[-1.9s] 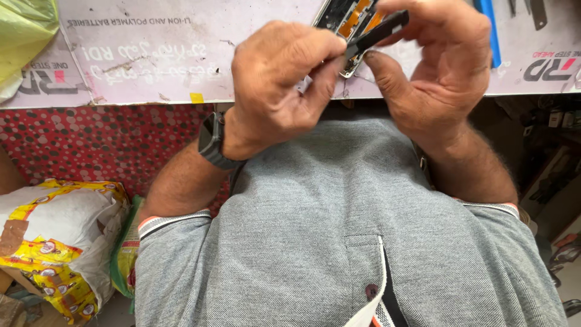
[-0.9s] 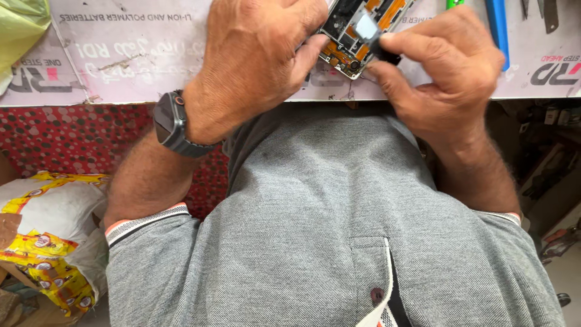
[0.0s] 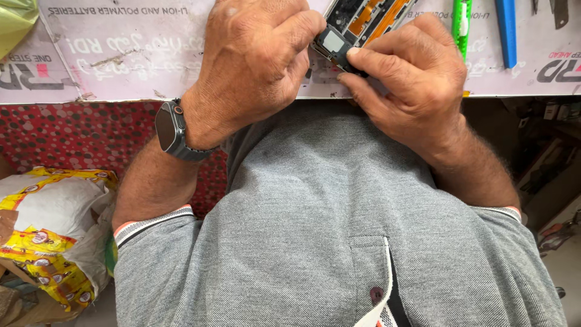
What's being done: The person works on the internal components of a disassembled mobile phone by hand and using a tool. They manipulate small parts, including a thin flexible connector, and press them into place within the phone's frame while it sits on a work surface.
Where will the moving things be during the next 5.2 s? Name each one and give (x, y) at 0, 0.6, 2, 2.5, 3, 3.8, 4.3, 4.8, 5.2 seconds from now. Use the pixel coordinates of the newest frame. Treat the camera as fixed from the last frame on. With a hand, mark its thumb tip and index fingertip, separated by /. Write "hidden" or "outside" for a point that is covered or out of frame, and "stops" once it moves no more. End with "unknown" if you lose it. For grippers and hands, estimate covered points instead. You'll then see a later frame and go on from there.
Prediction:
black phone speaker module: (340, 50) (337, 51) (333, 47) (335, 53) (336, 61) (328, 47) (323, 39) (321, 44) (322, 70)
open phone frame with orange flex cables: (368, 16) (368, 17) (362, 15) (358, 22) (382, 9) outside (351, 56) (339, 60) (347, 83)
left hand: (296, 39)/(310, 33) (299, 36)/(308, 32) (311, 44)/(309, 34) (306, 45)/(308, 39) (328, 56)/(310, 22) (332, 21)/outside unknown
right hand: (347, 75)/(358, 58) (343, 74)/(351, 58) (345, 77)/(348, 63) (348, 81)/(356, 66) (340, 85)/(348, 70) (335, 83)/(337, 55) (336, 73)/(332, 53) (367, 73)/(383, 55) (376, 88)/(361, 47)

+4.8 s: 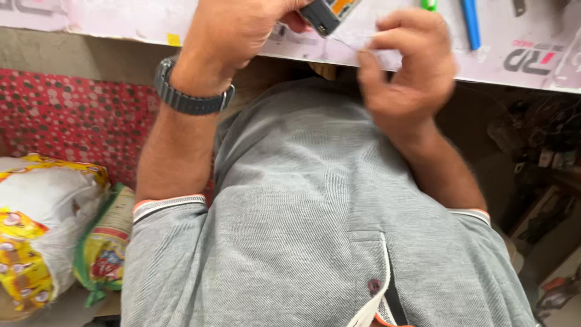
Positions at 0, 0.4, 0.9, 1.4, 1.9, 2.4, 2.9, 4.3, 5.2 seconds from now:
black phone speaker module: (318, 16) (314, 25) (325, 10) (325, 12) (322, 16) (310, 28) (308, 32) (318, 9) outside
open phone frame with orange flex cables: (332, 7) (342, 5) outside outside outside outside outside outside outside
left hand: outside outside/(306, 5) (311, 17)/outside (309, 10)/outside (317, 13)/outside (299, 32)/(305, 8) (291, 38)/(298, 10) (297, 13)/outside outside
right hand: (358, 51)/(373, 30) (365, 54)/(354, 15) (347, 42)/(348, 17) (350, 47)/(348, 24) (343, 50)/(345, 30) (337, 66)/(336, 32) (331, 73)/(330, 43) (333, 42)/(329, 30) (503, 4)/(512, 19)

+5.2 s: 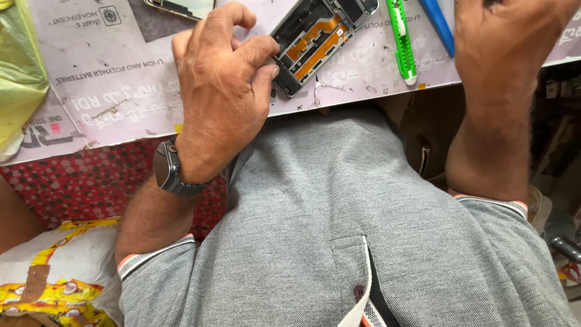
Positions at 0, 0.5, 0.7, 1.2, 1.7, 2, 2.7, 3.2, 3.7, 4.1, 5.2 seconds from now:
open phone frame with orange flex cables: (320, 36) (314, 35) (303, 51) stops
lime green precision screwdriver: hidden hidden hidden hidden hidden outside outside outside outside outside (343, 11)
left hand: (276, 70)/(273, 52) (272, 68)/(266, 66) (271, 68)/(266, 59) (275, 71)/(269, 64) (283, 69)/(272, 68) (281, 74)/(272, 71) (278, 71)/(272, 70) (281, 70)/(273, 67) (283, 68)/(275, 62) (281, 74)/(271, 68) (277, 70)/(259, 60)
right hand: (466, 3)/(479, 12) outside outside outside outside outside outside outside outside outside (343, 1)/outside

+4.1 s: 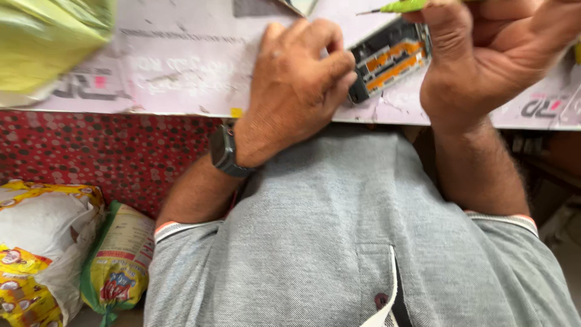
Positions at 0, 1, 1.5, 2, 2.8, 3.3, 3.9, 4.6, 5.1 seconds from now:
lime green precision screwdriver: (409, 5) (413, 39) (431, 43) (434, 57) (435, 53) (432, 51) (443, 47) (417, 62) (411, 56)
left hand: (349, 78)/(345, 70) (354, 73)/(349, 59) (354, 68)/(341, 66) (350, 66)/(336, 69) (352, 75)/(335, 74) (355, 78)/(339, 69) (354, 82)/(342, 68) (328, 53)/(327, 43) (346, 94)/(341, 68)
right hand: (454, 1)/outside (437, 29)/outside (421, 46)/outside (417, 59)/(502, 18) (415, 56)/(508, 9) (413, 52)/(507, 8) (424, 51)/(513, 2) (398, 69)/(456, 31) (392, 62)/(453, 18)

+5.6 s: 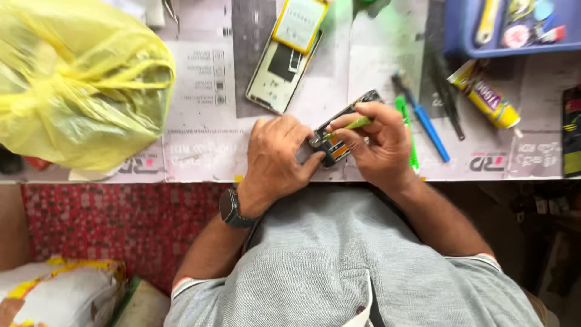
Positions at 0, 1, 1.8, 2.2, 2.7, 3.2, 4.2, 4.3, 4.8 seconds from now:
lime green precision screwdriver: (352, 125) (361, 124) (309, 153) (314, 136) (321, 103) (328, 95) (344, 96) (359, 97) (359, 91)
left hand: (322, 154)/(311, 138) (322, 157)/(310, 144) (320, 145)/(305, 130) (319, 138)/(303, 115) (301, 119)/(290, 115) (300, 114)/(292, 110) (302, 109)/(294, 111) (298, 113)/(292, 116) (294, 117)/(287, 113)
right hand: (341, 135)/(361, 109) (360, 125)/(396, 98) (320, 146)/(319, 143) (317, 130)/(320, 119) (297, 113)/(298, 120) (299, 108)/(298, 118) (325, 105)/(329, 103) (335, 102)/(340, 99) (368, 86)/(389, 64)

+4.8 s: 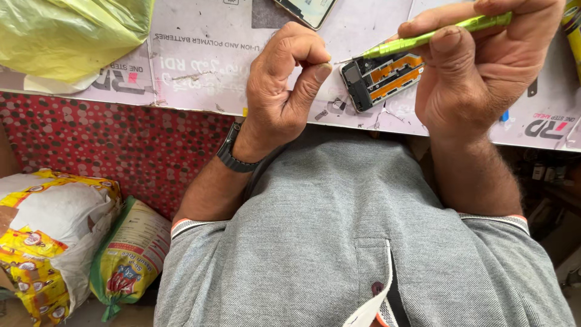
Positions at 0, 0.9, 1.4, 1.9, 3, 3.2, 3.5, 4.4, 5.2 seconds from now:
lime green precision screwdriver: (430, 37) (420, 34) (425, 51) (424, 48) (420, 85) (414, 82) (410, 77) (460, 64) (448, 79)
left hand: (329, 64)/(322, 57) (332, 65)/(323, 60) (333, 68)/(325, 61) (332, 68)/(322, 47) (335, 129)/(344, 91) stops
right hand: (450, 32)/(489, 0) (439, 36)/(461, 5) (437, 50)/(481, 24) (438, 47)/(481, 27) (423, 95)/(460, 76) (411, 94)/(445, 73) (410, 90)/(445, 70) (460, 68)/(503, 50) (449, 89)/(492, 65)

